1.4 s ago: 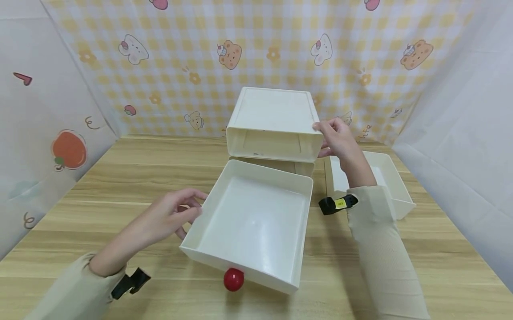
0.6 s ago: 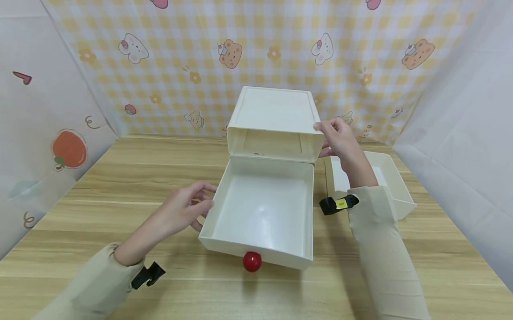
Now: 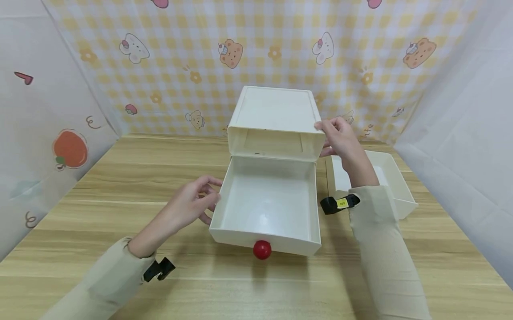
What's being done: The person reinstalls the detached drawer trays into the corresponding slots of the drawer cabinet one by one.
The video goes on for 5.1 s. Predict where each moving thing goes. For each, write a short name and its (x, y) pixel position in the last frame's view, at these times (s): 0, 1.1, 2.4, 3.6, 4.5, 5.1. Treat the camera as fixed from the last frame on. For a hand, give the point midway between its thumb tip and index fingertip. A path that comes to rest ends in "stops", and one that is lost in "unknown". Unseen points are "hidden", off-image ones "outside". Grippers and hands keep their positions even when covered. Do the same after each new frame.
white drawer tray with red knob: (267, 205) (270, 193) (272, 186) (275, 186) (275, 183) (275, 179)
left hand: (218, 191) (223, 175) (227, 162) (266, 196) (266, 186) (266, 173)

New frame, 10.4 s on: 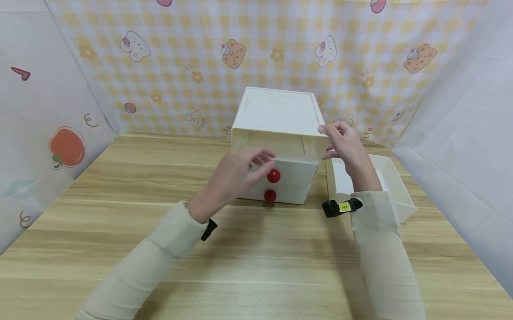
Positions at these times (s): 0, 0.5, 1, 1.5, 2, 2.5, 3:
left hand: (271, 161) (251, 112) (242, 108) (241, 106) (240, 108) stops

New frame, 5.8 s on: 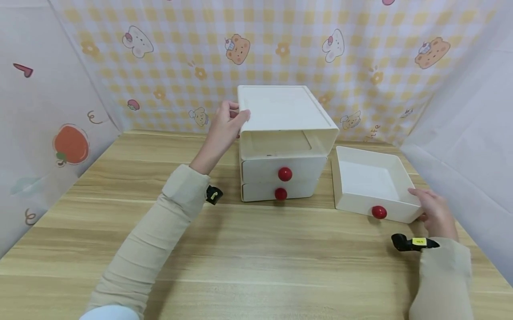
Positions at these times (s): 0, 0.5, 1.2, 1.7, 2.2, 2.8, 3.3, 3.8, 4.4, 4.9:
white drawer tray with red knob: (374, 184) (368, 188) (359, 192) (369, 199) (382, 207) (395, 212) (378, 210) (329, 252) (338, 245) (352, 220)

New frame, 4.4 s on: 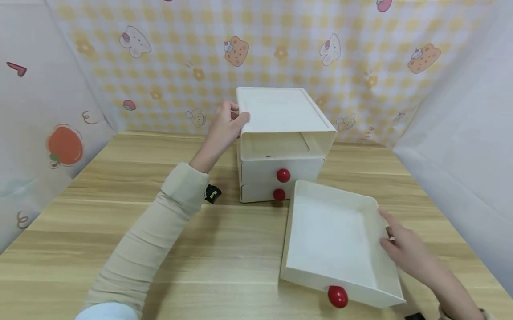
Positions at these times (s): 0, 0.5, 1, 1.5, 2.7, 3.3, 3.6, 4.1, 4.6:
white drawer tray with red knob: (338, 244) (353, 219) (345, 203) (320, 193) (299, 181) (297, 171) stops
right hand: (379, 225) (398, 198) (392, 181) (367, 166) (340, 150) (337, 145) (333, 143) (324, 164) (310, 183)

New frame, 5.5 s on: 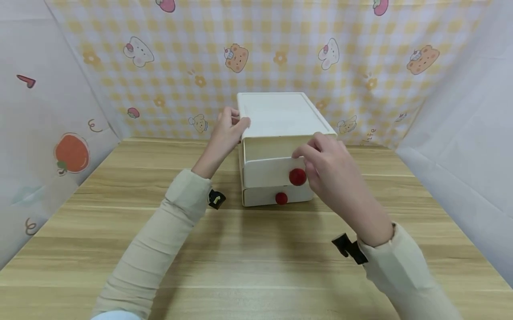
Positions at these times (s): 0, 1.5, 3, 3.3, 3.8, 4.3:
white drawer tray with red knob: (289, 164) (287, 141) stops
left hand: (242, 117) (248, 131) (241, 124) (243, 121) (244, 119) (245, 116)
right hand: (302, 160) (321, 132) (316, 129) (316, 126) (317, 122) (316, 119)

